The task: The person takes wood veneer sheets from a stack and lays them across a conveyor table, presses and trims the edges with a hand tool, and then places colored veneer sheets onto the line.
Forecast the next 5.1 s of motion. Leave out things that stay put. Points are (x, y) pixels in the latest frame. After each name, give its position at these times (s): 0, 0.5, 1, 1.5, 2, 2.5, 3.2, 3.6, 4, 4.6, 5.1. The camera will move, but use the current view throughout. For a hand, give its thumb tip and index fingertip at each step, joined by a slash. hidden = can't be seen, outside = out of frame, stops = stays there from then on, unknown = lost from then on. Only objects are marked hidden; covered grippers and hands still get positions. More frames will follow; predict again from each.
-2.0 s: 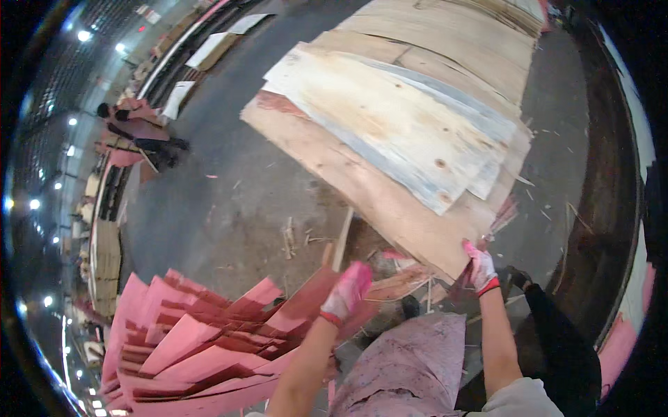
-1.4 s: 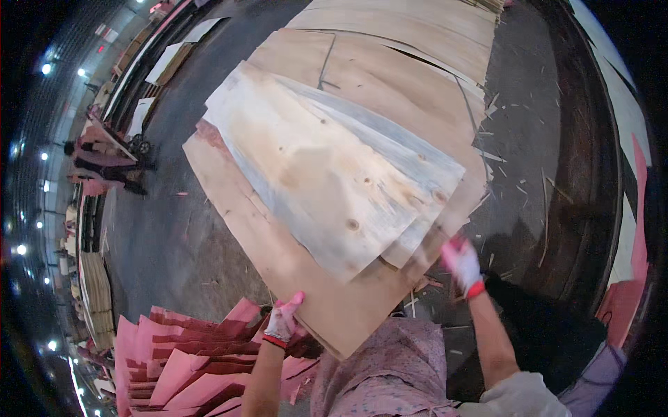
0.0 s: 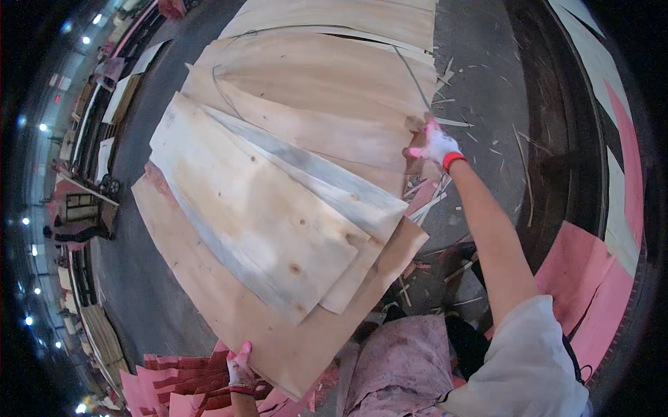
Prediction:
wide tan veneer sheet: (224, 292) (218, 290) (221, 297) (194, 321) (194, 372) outside outside outside outside outside hidden
narrow tan veneer sheet: (313, 130) (319, 139) (312, 134) (294, 170) (169, 264) hidden hidden hidden hidden outside outside
white veneer sheet with yellow stain: (250, 208) (250, 208) (245, 202) (238, 244) (206, 300) outside outside outside outside outside hidden
white veneer sheet with gray edge: (313, 172) (315, 176) (317, 177) (312, 211) (250, 236) outside hidden outside outside outside outside
narrow orange veneer strip: (159, 182) (156, 179) (159, 180) (142, 201) (108, 255) outside hidden hidden hidden outside hidden
flat metal trimming knife: hidden hidden hidden (393, 199) (403, 212) hidden hidden outside outside outside outside
left hand: (249, 345)/(246, 338) (244, 346)/(239, 337) (246, 344)/(244, 338) (247, 396)/(245, 387) outside outside outside outside outside outside (392, 314)/(394, 301)
right hand: (414, 149)/(427, 119) (432, 207)/(439, 206) (398, 173)/(410, 153) (390, 222)/(388, 220) (398, 254)/(387, 223) (378, 346)/(370, 282) outside/(247, 408) outside outside outside outside

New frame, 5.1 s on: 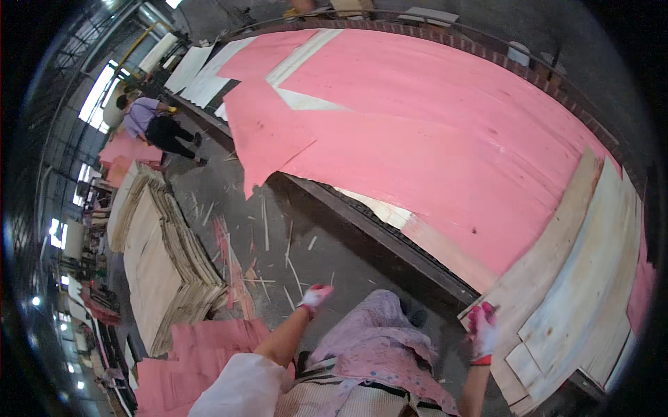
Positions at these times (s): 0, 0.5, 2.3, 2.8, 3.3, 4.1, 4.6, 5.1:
flat metal trimming knife: (480, 321) (391, 262) (238, 165) (183, 165) (239, 179) (360, 196) (329, 155) (315, 178)
long pink veneer sheet: (365, 162) (365, 162) (265, 158) (314, 147) (314, 147) (332, 134) (329, 100) (320, 133)
short pink veneer offcut: (261, 130) (261, 130) (197, 105) (163, 170) (150, 192) hidden hidden hidden
left hand: (334, 289)/(329, 287) (276, 282)/(278, 288) (205, 125)/(211, 123) (138, 193)/(143, 191) (207, 191)/(211, 193) (244, 103)/(250, 103) (235, 76)/(241, 70) (238, 99)/(249, 101)
right hand: (484, 309)/(485, 304) (388, 238)/(390, 239) (241, 154)/(241, 156) (180, 166)/(183, 170) (244, 164)/(246, 169) (381, 181)/(390, 188) (344, 148)/(350, 151) (326, 171)/(328, 176)

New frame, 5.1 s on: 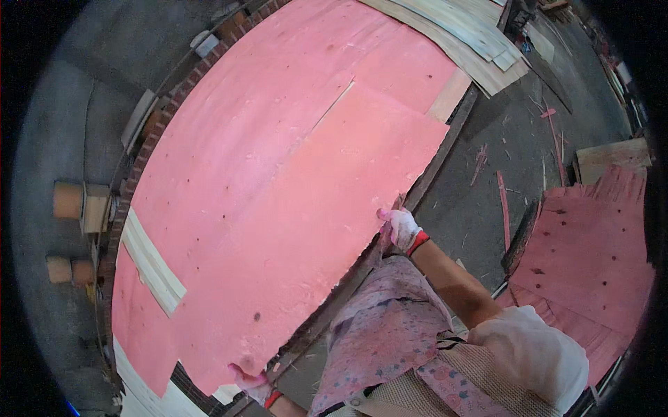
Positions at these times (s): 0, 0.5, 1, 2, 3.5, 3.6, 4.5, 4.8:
narrow tan veneer sheet: hidden hidden hidden (474, 9) (474, 9) (474, 9) (479, 27) (476, 30)
white veneer sheet with yellow stain: (459, 23) (459, 23) (459, 23) (459, 23) (456, 13) (464, 6) (340, 101) (362, 93)
white veneer sheet with gray edge: hidden hidden hidden (521, 53) (512, 36) (519, 31) (445, 122) (397, 40)
narrow orange veneer strip: hidden hidden hidden hidden hidden hidden (441, 18) (428, 30)
flat metal trimming knife: (388, 227) (384, 230) (393, 230) (480, 213) (513, 76) (521, 63) (508, 83) (508, 106)
long pink veneer sheet: (308, 229) (311, 221) (324, 217) (418, 119) stops
left hand: (230, 368)/(231, 351) (247, 346)/(251, 337) (265, 335)/(271, 331) (370, 211)/(370, 215) (469, 35)/(473, 42) (477, 36)/(476, 42) (424, 104)/(407, 109) (451, 95)/(440, 96)
right hand: (381, 212)/(385, 211) (375, 215)/(376, 218) (384, 222)/(395, 213) (469, 189)/(468, 195) (508, 63)/(504, 68) (515, 51)/(511, 53) (503, 64)/(498, 74) (508, 89)/(503, 101)

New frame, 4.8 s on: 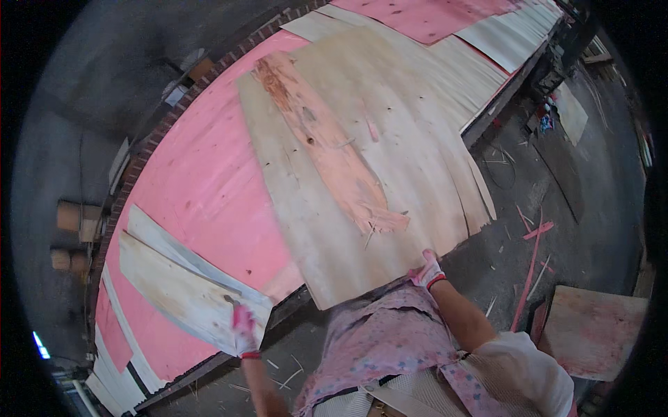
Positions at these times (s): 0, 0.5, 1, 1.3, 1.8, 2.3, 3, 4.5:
wide tan veneer sheet: (344, 167) (344, 179) (284, 173) (270, 168) (288, 162) (296, 151) (301, 159) (265, 161)
narrow tan veneer sheet: (428, 125) (422, 115) (360, 107) (341, 92) (357, 104) (361, 91) (367, 98) (302, 102)
white veneer sheet with gray edge: (188, 255) (165, 263) stops
narrow orange veneer strip: (326, 146) (318, 141) (253, 143) (235, 150) (263, 140) (272, 147) (275, 148) (247, 149)
flat metal trimming knife: (409, 277) (437, 277) (384, 237) (371, 231) (383, 225) (360, 226) (368, 223) (294, 223)
left hand: (244, 314)/(241, 306) (311, 281)/(309, 277) (254, 267)/(251, 263) (254, 278)/(253, 275) (274, 258)/(269, 264) (256, 239)/(254, 245) (251, 249)/(251, 256) (235, 340)/(243, 336)
right hand: (424, 251)/(413, 263) (453, 246)/(448, 247) (390, 198)/(385, 201) (372, 196)/(368, 196) (385, 196)/(384, 200) (365, 198)/(360, 204) (361, 208)/(361, 213) (286, 233)/(287, 211)

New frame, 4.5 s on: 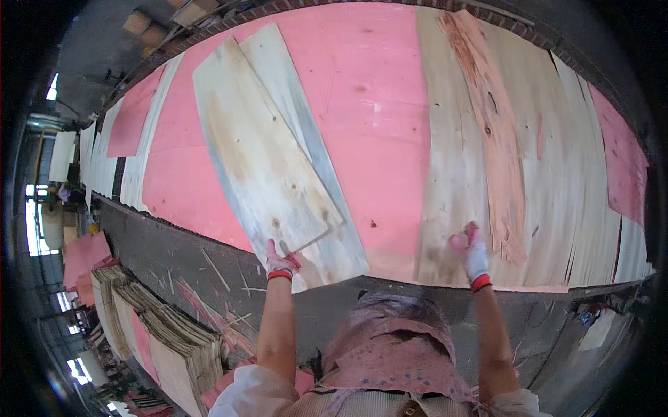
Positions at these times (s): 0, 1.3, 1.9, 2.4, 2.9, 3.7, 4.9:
white veneer sheet with yellow stain: (261, 151) (391, 145) (378, 142) (365, 139) (377, 140) stops
white veneer sheet with gray edge: (308, 156) (263, 141) (263, 151) (242, 164) (246, 161) (255, 89) (282, 133)
flat metal trimming knife: (470, 238) (425, 273) (411, 247) (414, 238) (340, 253) (198, 188) (319, 235)
left hand: (277, 243)/(287, 245) (338, 286)/(336, 287) (303, 273)/(315, 284) (224, 286)/(231, 283) (214, 265)/(225, 265) (233, 240)/(237, 222) (203, 237)/(205, 231)
right hand: (455, 237)/(472, 221) (414, 264)/(416, 250) (405, 241)/(409, 236) (404, 239)/(412, 232) (316, 237)/(326, 238) (178, 186)/(184, 179) (301, 220)/(309, 218)

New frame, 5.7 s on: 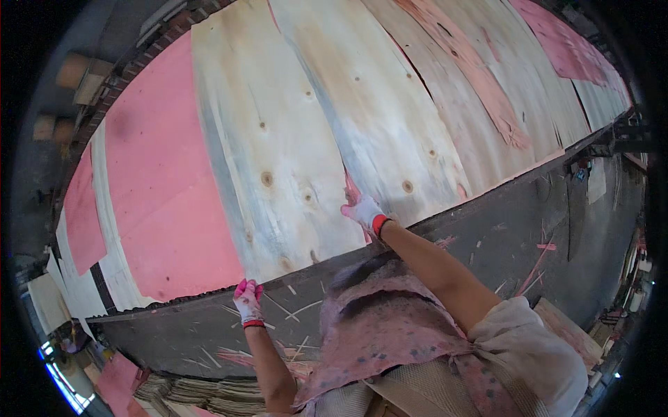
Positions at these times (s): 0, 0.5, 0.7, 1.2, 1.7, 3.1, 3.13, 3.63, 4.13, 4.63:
white veneer sheet with gray edge: (271, 141) (286, 133) (284, 132) (275, 101) (276, 156) stops
narrow orange veneer strip: (475, 68) (475, 68) (475, 68) (472, 56) (501, 61) (163, 336) (166, 355) outside outside hidden
flat metal trimming knife: (360, 214) (365, 202) (372, 188) (528, 141) (545, 145) (377, 189) (373, 186) (279, 230) (235, 297) (169, 300)
left hand: (251, 280)/(248, 276) (296, 257)/(275, 242) (320, 251)/(303, 232) (308, 234)/(295, 227) (502, 127)/(497, 133) outside outside outside outside (196, 368)/(197, 364)
right hand: (347, 209)/(352, 192) (348, 204)/(355, 194) (365, 195)/(367, 183) (510, 136)/(523, 122) (540, 143)/(535, 142) (374, 197)/(378, 193) (372, 197)/(377, 195) (277, 238)/(281, 235) (213, 295)/(217, 289) (153, 288)/(154, 288)

